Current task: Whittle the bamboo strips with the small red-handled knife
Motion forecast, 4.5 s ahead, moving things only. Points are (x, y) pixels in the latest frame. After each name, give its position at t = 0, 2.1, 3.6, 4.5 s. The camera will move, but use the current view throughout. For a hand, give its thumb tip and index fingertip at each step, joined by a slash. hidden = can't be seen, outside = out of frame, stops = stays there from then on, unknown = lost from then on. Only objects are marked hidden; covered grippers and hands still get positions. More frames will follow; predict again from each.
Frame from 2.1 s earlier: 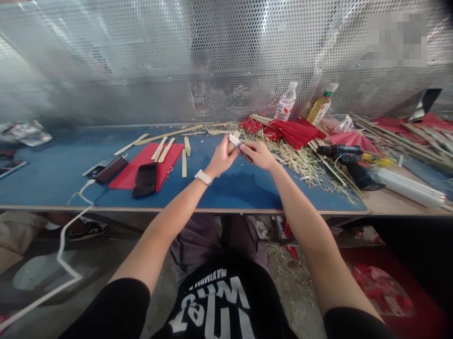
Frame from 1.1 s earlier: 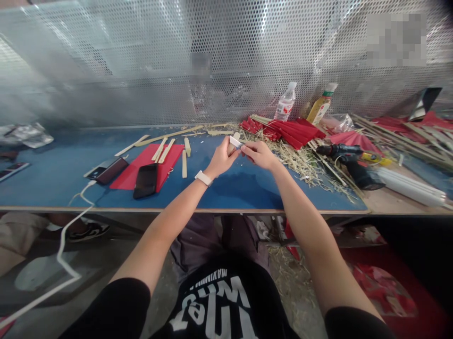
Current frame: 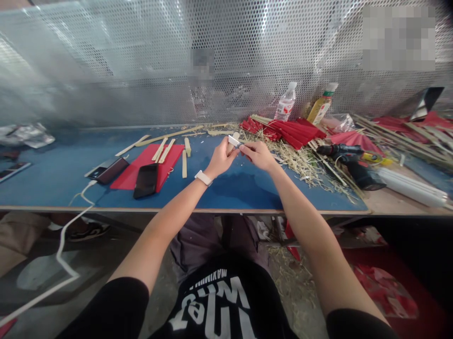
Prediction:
right hand: (236, 145)/(245, 157) (238, 143)/(248, 158) (237, 142)/(244, 158) (242, 135)/(245, 153)

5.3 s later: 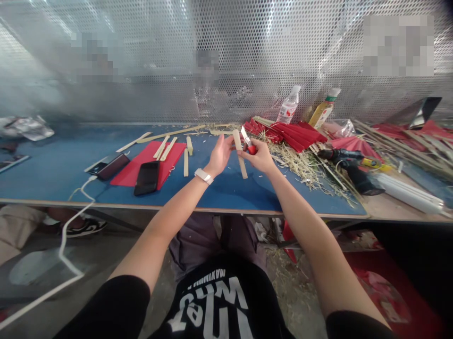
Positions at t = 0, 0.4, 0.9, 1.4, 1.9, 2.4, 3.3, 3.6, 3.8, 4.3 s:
flat bamboo strip: (240, 154) (253, 153) (253, 147) (254, 148) (255, 147) (257, 148) (257, 150) stops
left hand: (229, 128)/(245, 138) (213, 126)/(241, 128) (273, 204)/(289, 179) (321, 247)/(328, 230) (319, 281)/(328, 246) outside/(326, 270) (308, 268)/(317, 261) (303, 247)/(302, 246) (308, 247)/(309, 244) (322, 250)/(334, 252)

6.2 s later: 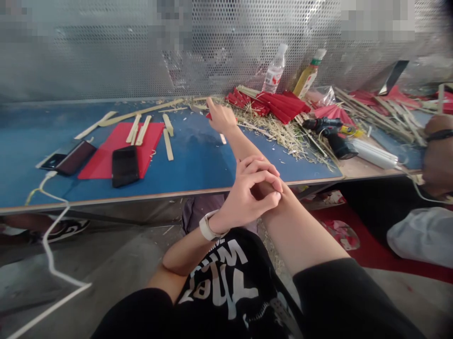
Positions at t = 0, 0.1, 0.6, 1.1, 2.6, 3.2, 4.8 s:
small red-handled knife: (207, 114) (206, 114) (212, 106) (222, 95) (236, 108) (228, 117) (227, 116)
flat bamboo strip: (219, 129) (219, 128) (221, 124) (225, 118) (224, 105) (215, 100) (212, 95)
left hand: (274, 191)/(276, 195) (274, 191)/(276, 195) (271, 198)/(277, 200) (275, 195)/(280, 194) (224, 115)/(217, 126) (217, 112)/(209, 125) (213, 114)/(213, 118)
right hand: (213, 119)/(208, 104) (212, 119)/(207, 104) (214, 112)/(211, 96) (221, 103)/(221, 87) (224, 105)/(226, 111) (220, 115)/(228, 126) (221, 115)/(227, 128)

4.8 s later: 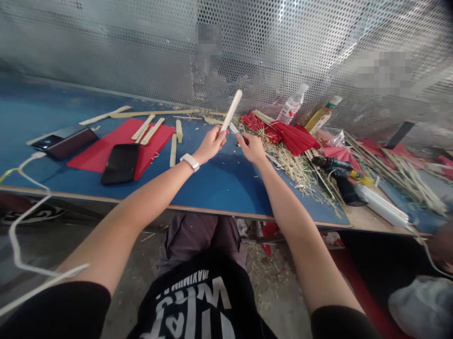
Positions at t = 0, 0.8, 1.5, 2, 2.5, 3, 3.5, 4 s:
left hand: (227, 130)/(226, 134) (227, 136)/(226, 135) (232, 140)/(226, 136) (229, 134)/(223, 134) (229, 132)/(225, 131) (229, 138)/(224, 134) (230, 132)/(221, 133) (231, 134)/(224, 133)
right hand: (235, 133)/(238, 146) (232, 140)/(241, 150) (233, 143)/(240, 153) (231, 138)/(235, 149) stops

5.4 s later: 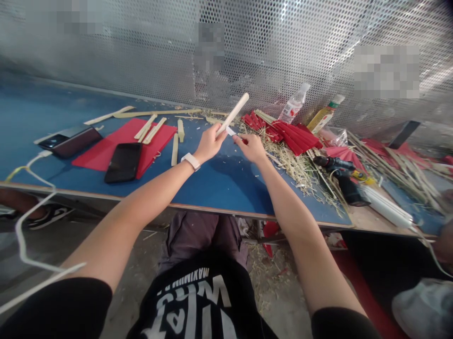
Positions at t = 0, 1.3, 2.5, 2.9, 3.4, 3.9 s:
flat bamboo strip: (232, 116) (231, 119) (230, 122) (229, 121) (226, 123) (230, 121)

